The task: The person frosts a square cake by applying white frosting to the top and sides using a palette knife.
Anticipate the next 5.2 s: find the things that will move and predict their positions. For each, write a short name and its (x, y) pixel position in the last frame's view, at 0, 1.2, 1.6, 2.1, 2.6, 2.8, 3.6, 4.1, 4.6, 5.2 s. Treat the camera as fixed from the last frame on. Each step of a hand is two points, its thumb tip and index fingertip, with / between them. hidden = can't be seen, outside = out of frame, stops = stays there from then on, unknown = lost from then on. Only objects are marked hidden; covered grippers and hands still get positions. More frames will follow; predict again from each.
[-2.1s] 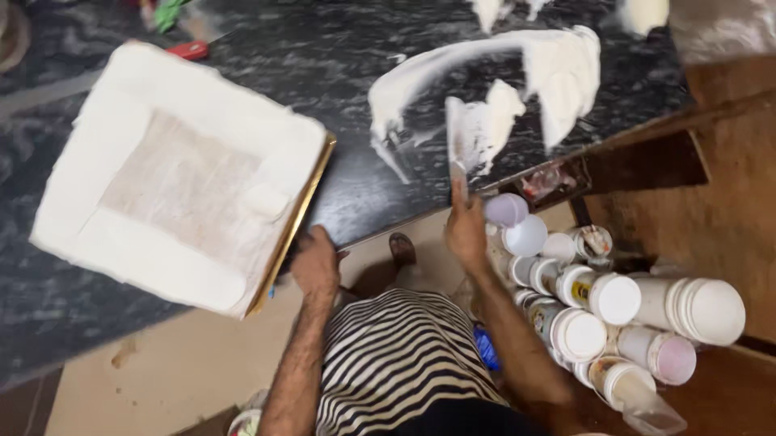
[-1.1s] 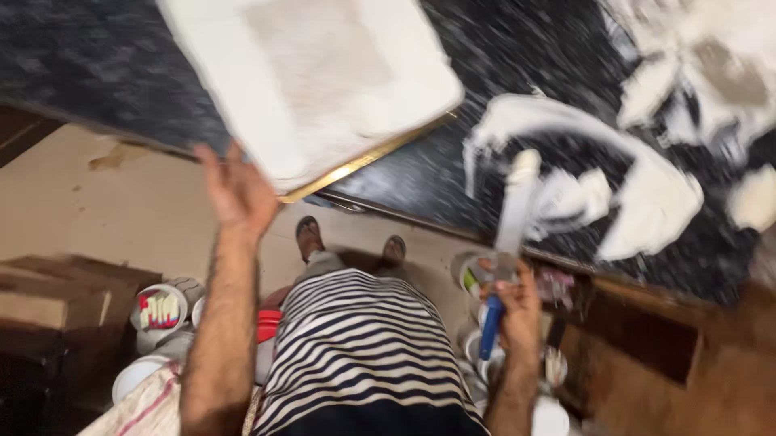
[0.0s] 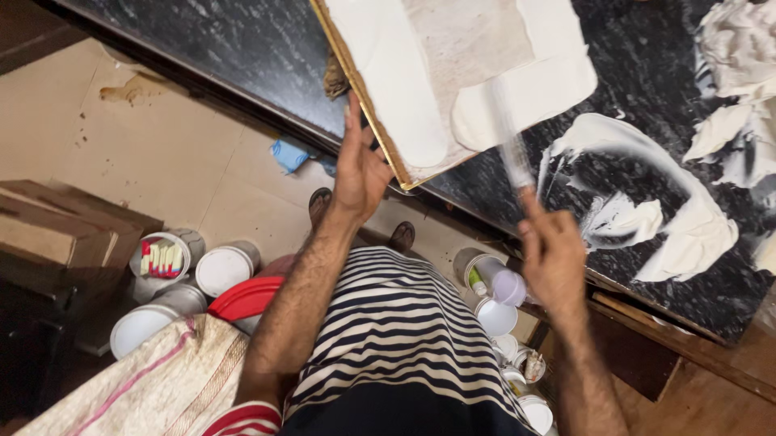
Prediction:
square frosted cake on gold board: (458, 48) (304, 3) (326, 28) (339, 21) (446, 59) (450, 55) (450, 54) (427, 63) (342, 24) (380, 31)
blue-handled palette knife: (519, 172) (624, 280) (593, 250) (585, 251) (595, 154) (582, 114) (567, 143) (698, 167) (610, 288) (603, 243)
left hand: (347, 120)/(354, 92) (227, 133)/(281, 107) (256, 156)/(306, 120) (286, 148)/(322, 120) (322, 110)/(360, 92) (320, 106)/(358, 86) (300, 147)/(379, 127) (338, 155)/(402, 144) (328, 152)/(366, 127) (346, 154)/(402, 147)
right hand: (525, 223)/(529, 195) (609, 297)/(621, 285) (562, 275)/(583, 257) (576, 278)/(585, 260) (591, 205)/(602, 173) (574, 152)/(584, 117) (572, 199)/(582, 167) (657, 227)/(686, 197) (597, 311)/(610, 300) (598, 266)/(606, 243)

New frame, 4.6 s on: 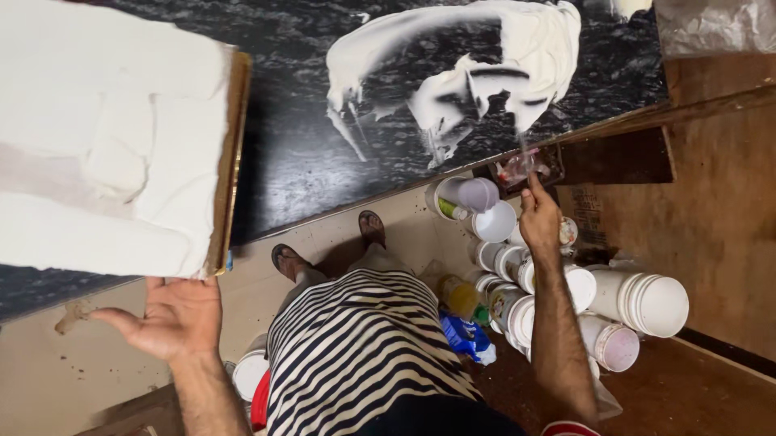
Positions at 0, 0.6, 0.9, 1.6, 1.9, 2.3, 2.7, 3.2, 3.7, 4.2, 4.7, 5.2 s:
square frosted cake on gold board: (95, 145) (128, 122) (177, 104) (152, 124) (171, 109) (154, 122) (168, 110) (158, 134) (154, 124) (142, 114) (141, 121) (156, 121)
blue-handled palette knife: (529, 163) (471, 144) (346, 152) (321, 109) (291, 182) (336, 95) (291, 213) (311, 98) (253, 177) (265, 208) (346, 119) (281, 185)
left hand: (89, 318)/(157, 235) (164, 267)/(226, 209) (83, 289)/(149, 210) (108, 283)/(170, 211) (165, 260)/(229, 200) (90, 301)/(157, 218) (150, 268)/(217, 207) (53, 300)/(129, 223) (82, 285)/(140, 213) (104, 276)/(147, 210) (47, 316)/(133, 222) (106, 287)/(172, 210)
right hand: (531, 193)/(537, 174) (481, 168)/(477, 140) (391, 198)/(373, 167) (354, 155)/(335, 121) (344, 213)/(319, 184) (376, 146)/(359, 110) (349, 237)/(320, 211) (352, 138)/(337, 110) (301, 212)/(276, 186) (325, 232)/(299, 205) (385, 167)/(373, 134) (331, 223)/(311, 193)

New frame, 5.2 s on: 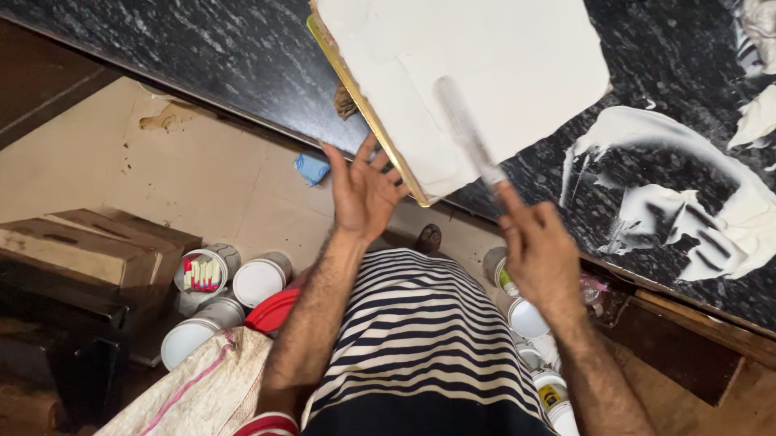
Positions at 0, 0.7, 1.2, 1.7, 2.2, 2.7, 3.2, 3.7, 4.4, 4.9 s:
square frosted cake on gold board: (458, 61) (432, 64) (461, 63) (429, 61) (461, 58) (480, 54) (447, 52) (435, 44) (448, 21) (496, 55)
blue-handled palette knife: (489, 170) (567, 160) (459, 180) (564, 152) (440, 214) (578, 263) (623, 280) (565, 224) (633, 261) (518, 232)
left hand: (323, 150)/(385, 126) (254, 144)/(339, 120) (338, 167)/(388, 147) (275, 151)/(362, 135) (318, 159)/(390, 144) (283, 163)/(349, 142) (230, 159)/(277, 133) (311, 135)/(336, 126) (326, 124)/(350, 119) (326, 55)/(328, 67)
right hand: (505, 226)/(506, 192) (571, 214)/(580, 184) (479, 233)/(480, 197) (561, 203)/(572, 173) (465, 264)/(466, 226) (573, 317)/(586, 293) (624, 299)/(632, 285) (551, 276)/(567, 238) (608, 285)/(624, 266) (518, 255)/(516, 256)

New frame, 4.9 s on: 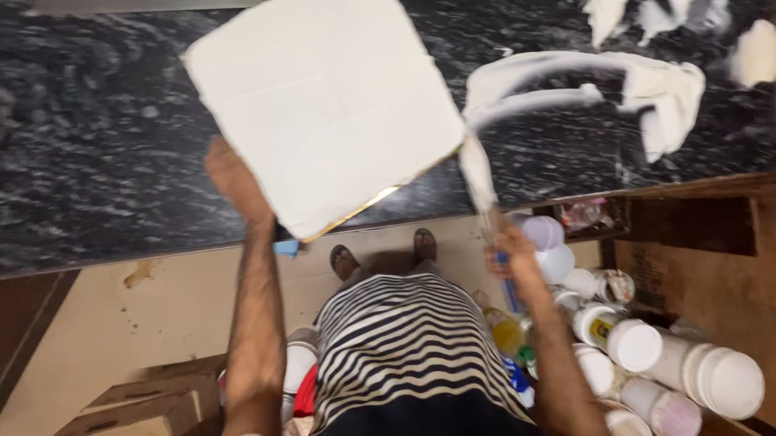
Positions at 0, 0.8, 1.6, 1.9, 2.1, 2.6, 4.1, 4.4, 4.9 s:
square frosted cake on gold board: (325, 102) (325, 102) (325, 102) (347, 113) (309, 150) (303, 150) (342, 124) (322, 133) (347, 151)
blue-handled palette knife: (490, 216) (517, 237) (613, 242) (738, 96) (433, 60) (313, 71) (651, 201) (602, 199) (608, 188)
left hand: (239, 144)/(249, 150) (168, 182)/(147, 175) (198, 196)/(223, 156) (286, 125)/(334, 83) (263, 138)/(320, 97) (261, 135)/(311, 106) (261, 225)/(303, 184) (237, 243)/(270, 199) (248, 243)/(290, 189)
right hand: (498, 236)/(498, 237) (527, 252)/(525, 254) (629, 282)/(624, 253) (706, 199)/(705, 144) (486, 74)/(448, 24) (330, 73)/(303, 62) (651, 238)/(657, 217) (602, 232)/(601, 212) (629, 228)/(621, 203)

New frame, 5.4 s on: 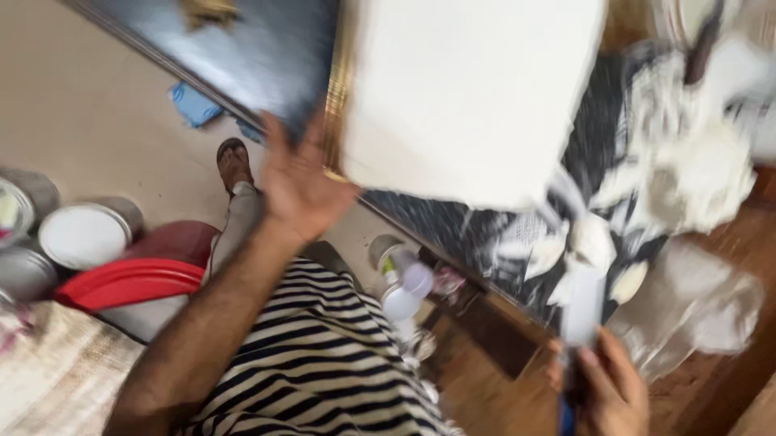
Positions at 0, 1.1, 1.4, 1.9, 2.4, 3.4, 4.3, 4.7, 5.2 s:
square frosted cake on gold board: (466, 79) (502, 64) (494, 76) (492, 69) (465, 71) (375, 52) (545, 99) (534, 81) (541, 104)
blue-handled palette knife: (580, 327) (555, 82) (527, 121) (508, 151) (512, 202) (516, 255) (548, 144) (525, 166) (557, 101)
left hand: (260, 122)/(331, 102) (342, 120)/(418, 133) (344, 118)/(411, 127) (335, 115)/(408, 126) (283, 125)/(349, 112) (223, 108)/(291, 87) (382, 127)/(457, 136) (384, 117)/(456, 123) (397, 114)/(469, 117)
right hand: (584, 353)/(583, 322) (592, 150)/(571, 111) (591, 149)/(569, 116) (576, 165)/(557, 136) (597, 283)/(598, 262) (506, 281)/(513, 266) (617, 132)/(603, 92) (590, 142)/(566, 109) (577, 162)/(551, 133)

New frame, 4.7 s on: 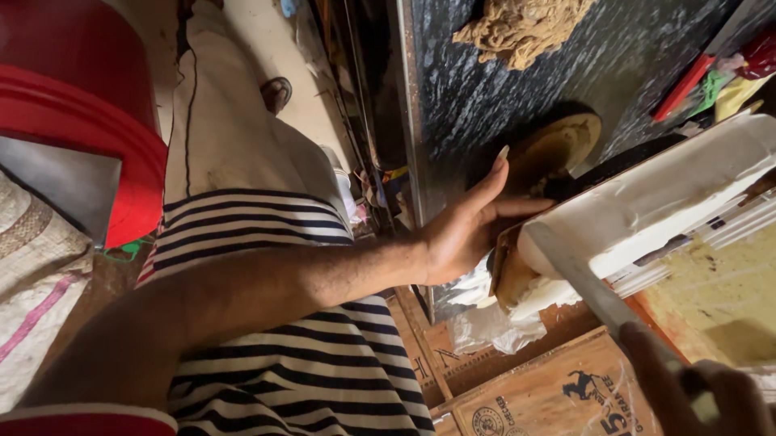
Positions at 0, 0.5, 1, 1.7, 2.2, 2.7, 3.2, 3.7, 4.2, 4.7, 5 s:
square frosted cake on gold board: (643, 216) (625, 233) (634, 239) (613, 212) (605, 160) (571, 182) (533, 148) (536, 186) (622, 232) (609, 234) (605, 215)
blue-handled palette knife: (600, 300) (668, 271) (593, 315) (503, 330) (480, 283) (478, 277) (435, 253) (445, 281) (639, 365) (725, 223) (628, 268)
left hand: (495, 167)/(553, 208) (512, 174)/(559, 199) (589, 130)/(588, 100) (530, 217)/(536, 153) (546, 262)/(535, 148) (560, 255)/(583, 157) (489, 157)/(556, 144) (557, 205)/(561, 132) (622, 139)/(638, 123) (581, 138)/(577, 118) (576, 123)/(577, 114)
right hand: (677, 332)/(680, 296) (649, 331)/(647, 298) (638, 345)/(633, 316) (485, 360)/(498, 347) (462, 295)/(470, 285) (456, 295)/(472, 289) (416, 276)/(429, 264) (440, 292)/(448, 281) (632, 365)/(653, 340) (759, 299)/(746, 250) (714, 319)/(684, 271)

